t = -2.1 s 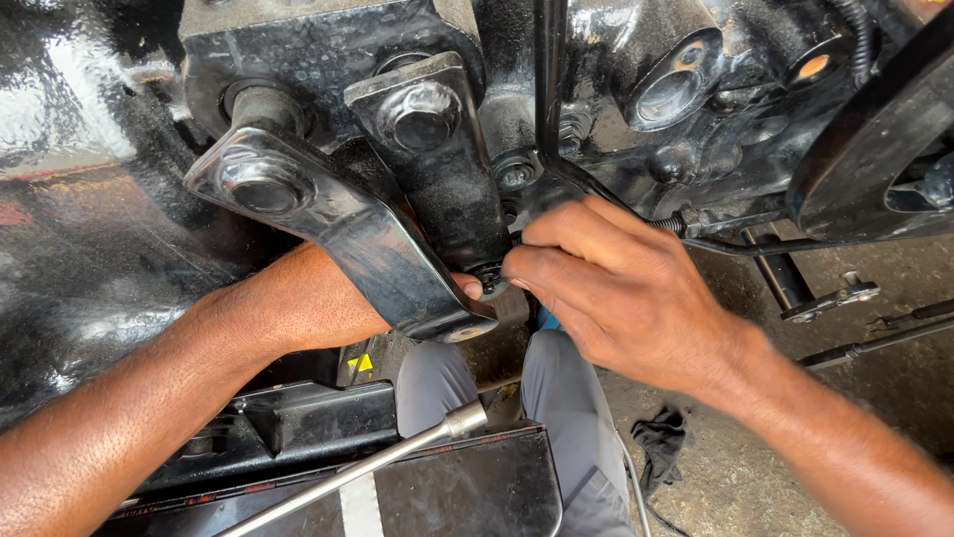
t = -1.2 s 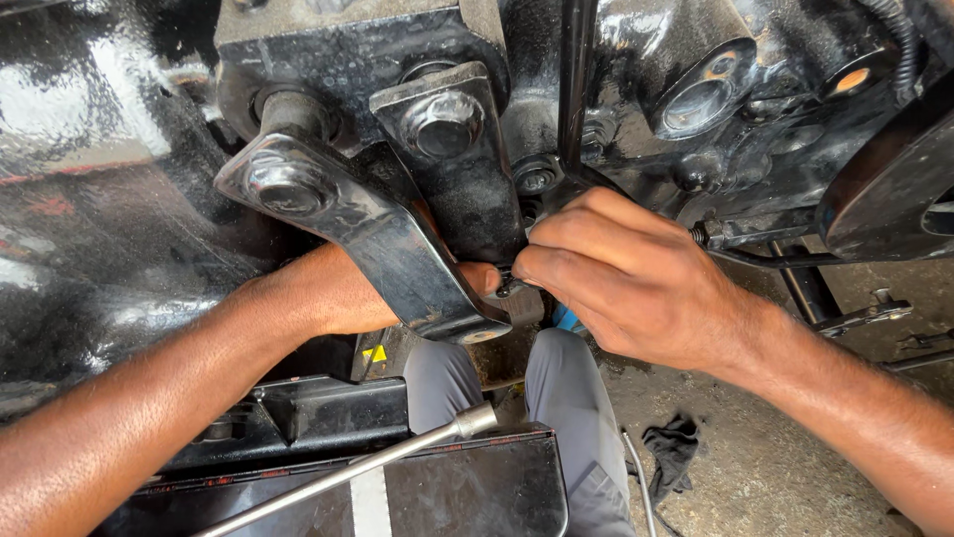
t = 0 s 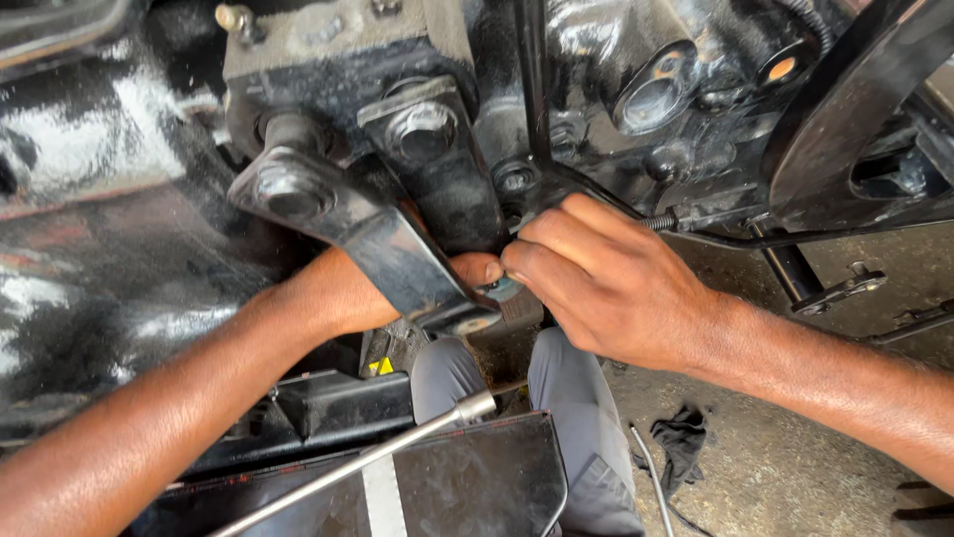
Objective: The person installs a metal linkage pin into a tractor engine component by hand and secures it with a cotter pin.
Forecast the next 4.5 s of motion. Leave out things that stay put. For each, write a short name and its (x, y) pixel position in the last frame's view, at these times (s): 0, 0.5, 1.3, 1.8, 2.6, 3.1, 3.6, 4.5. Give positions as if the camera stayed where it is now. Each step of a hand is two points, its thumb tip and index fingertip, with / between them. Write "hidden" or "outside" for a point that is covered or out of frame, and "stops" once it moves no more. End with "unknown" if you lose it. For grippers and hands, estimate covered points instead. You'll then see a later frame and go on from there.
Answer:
dark metal cotter pin: hidden (506, 291) (517, 472) (507, 460) (505, 454) (504, 451) (545, 453) (644, 458)
left hand: (502, 270)/(468, 286) (493, 282)/(459, 288) (464, 291)/(445, 292) (431, 301)/(436, 295) (608, 429)/(686, 359) outside (873, 431)/(931, 428) (612, 502)/(614, 457)
right hand: (531, 281)/(525, 263) (524, 299)/(527, 291) (540, 467)/(544, 451) (534, 450)/(532, 436) (514, 460)/(507, 434) (521, 445)/(511, 419) (749, 411)/(787, 381) (653, 433)/(671, 416)

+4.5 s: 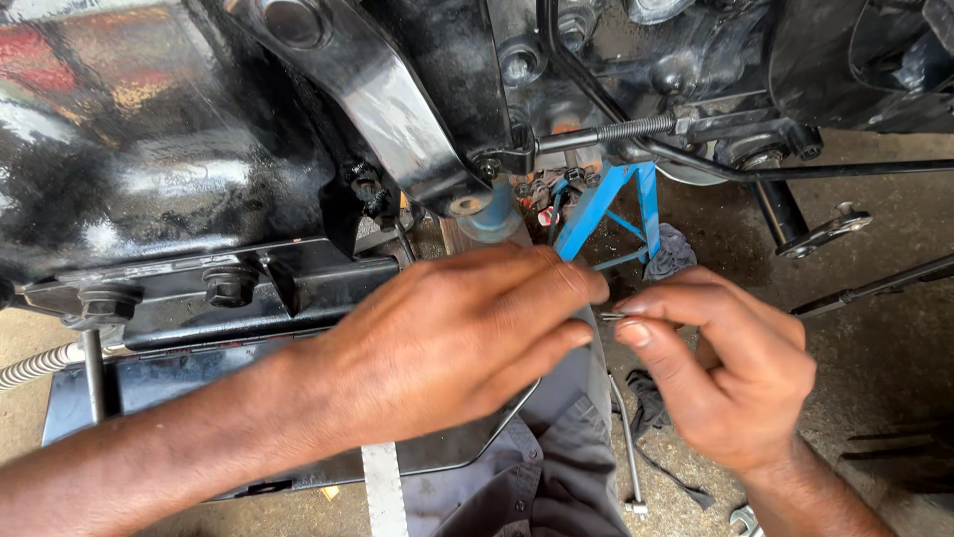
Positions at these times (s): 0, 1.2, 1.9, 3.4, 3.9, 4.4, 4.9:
dark metal cotter pin: (614, 315) hidden (465, 334) stops
silver cotter pin: hidden (547, 247) (511, 134) hidden (475, 126) hidden hidden
left hand: (577, 347)/(584, 299) (531, 283)/(520, 274) (404, 229)/(388, 247) (464, 183)/(442, 180) (462, 179)/(427, 187) (465, 180)/(440, 185) (472, 178)/(433, 188)
right hand: (627, 317)/(647, 300) (593, 266)/(593, 260) (531, 155)/(536, 149) (504, 176)/(500, 155) (499, 176)/(495, 162) (523, 177)/(505, 152) (497, 189)/(490, 170)

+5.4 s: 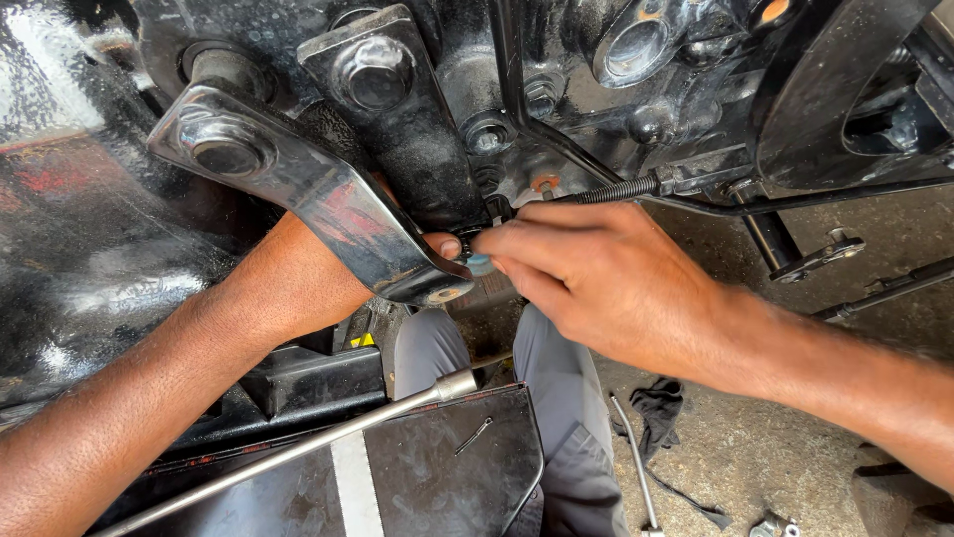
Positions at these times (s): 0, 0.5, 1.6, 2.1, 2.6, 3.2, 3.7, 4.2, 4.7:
left hand: (459, 251)/(418, 253) (453, 259)/(391, 276) (457, 267)/(421, 276) (469, 256)/(439, 273) (450, 257)/(387, 265) (459, 258)/(391, 272) (465, 256)/(407, 277) (462, 271)/(388, 277) (471, 259)/(455, 270)
right hand: (505, 266)/(487, 247) (506, 257)/(487, 253) (535, 271)/(499, 264) (500, 252)/(499, 235) (487, 244)/(490, 224) (485, 253)/(487, 233) (496, 250)/(494, 235) (496, 254)/(489, 238) (515, 252)/(492, 237)

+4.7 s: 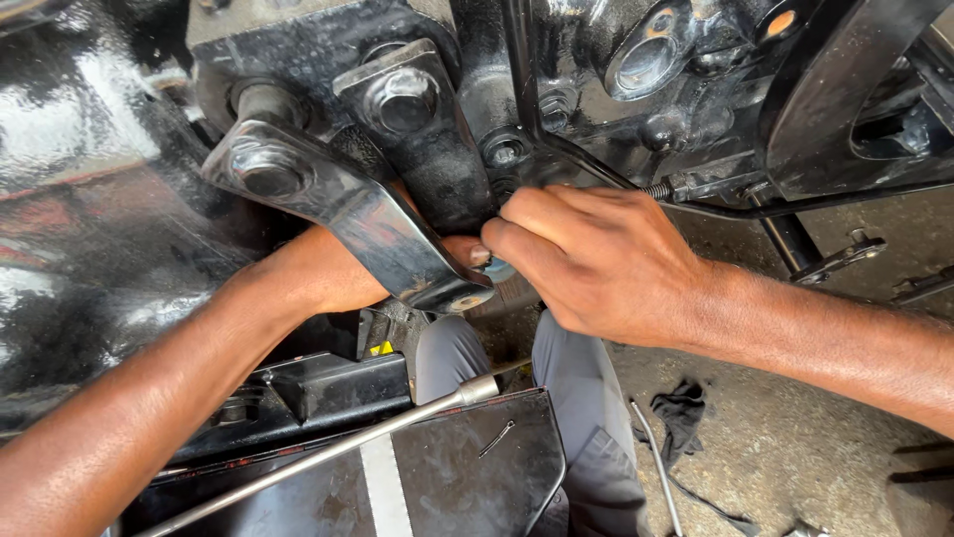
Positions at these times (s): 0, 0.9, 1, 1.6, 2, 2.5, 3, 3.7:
left hand: (483, 258)/(468, 269) (469, 261)/(451, 277) (467, 256)/(451, 273) (483, 271)/(442, 279) (481, 272)/(446, 264) (477, 264)/(418, 280) (479, 266)/(432, 282) (474, 258)/(439, 268)
right hand: (527, 251)/(504, 237) (520, 250)/(503, 235) (522, 250)/(501, 231) (503, 250)/(500, 243) (507, 253)/(500, 242) (497, 267)/(499, 254) (511, 262)/(496, 250) (508, 265)/(482, 252)

